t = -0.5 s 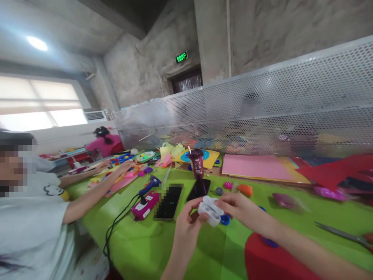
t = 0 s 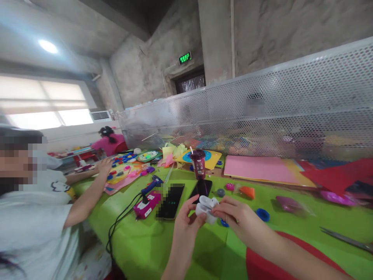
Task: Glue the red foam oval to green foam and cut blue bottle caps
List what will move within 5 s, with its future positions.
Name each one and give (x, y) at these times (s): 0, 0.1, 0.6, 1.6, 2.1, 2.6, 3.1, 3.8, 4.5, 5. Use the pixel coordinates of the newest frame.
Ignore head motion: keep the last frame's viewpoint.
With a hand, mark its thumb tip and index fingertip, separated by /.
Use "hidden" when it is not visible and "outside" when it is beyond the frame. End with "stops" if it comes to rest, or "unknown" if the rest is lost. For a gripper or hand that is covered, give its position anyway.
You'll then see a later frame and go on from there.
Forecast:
white earbud charging case: (206, 210) (206, 210) (203, 215) (203, 207) (206, 215) (207, 217) (209, 205) (202, 220) (200, 222) (203, 223)
white wireless earbud: hidden hidden (220, 203) (222, 208) (218, 213) (218, 221) (198, 251) (208, 232) (207, 235) (211, 228)
left hand: (205, 211)/(198, 197) (208, 214)/(201, 198) (205, 213)/(201, 202) (202, 211)/(202, 206) (208, 221)/(204, 212) (209, 221)/(207, 214) (208, 210)/(206, 206) (201, 227)/(201, 224) (197, 230)/(199, 225) (203, 227)/(200, 226)
right hand: (218, 209)/(212, 216) (215, 218)/(213, 221) (221, 217)/(215, 217) (238, 216)/(214, 203) (222, 214)/(218, 213) (221, 224)/(218, 220) (202, 244)/(199, 237) (214, 221)/(212, 226) (213, 238)/(208, 234) (205, 245)/(202, 209)

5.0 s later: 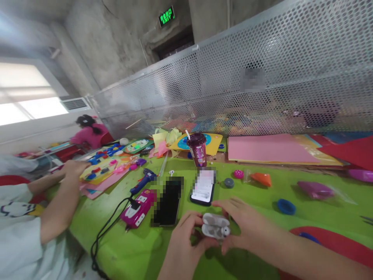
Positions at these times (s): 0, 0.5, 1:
white wireless earbud: (226, 231) (226, 232) (220, 221)
right hand: (220, 255)/(210, 207) (228, 232)/(222, 232) (226, 226)/(220, 227)

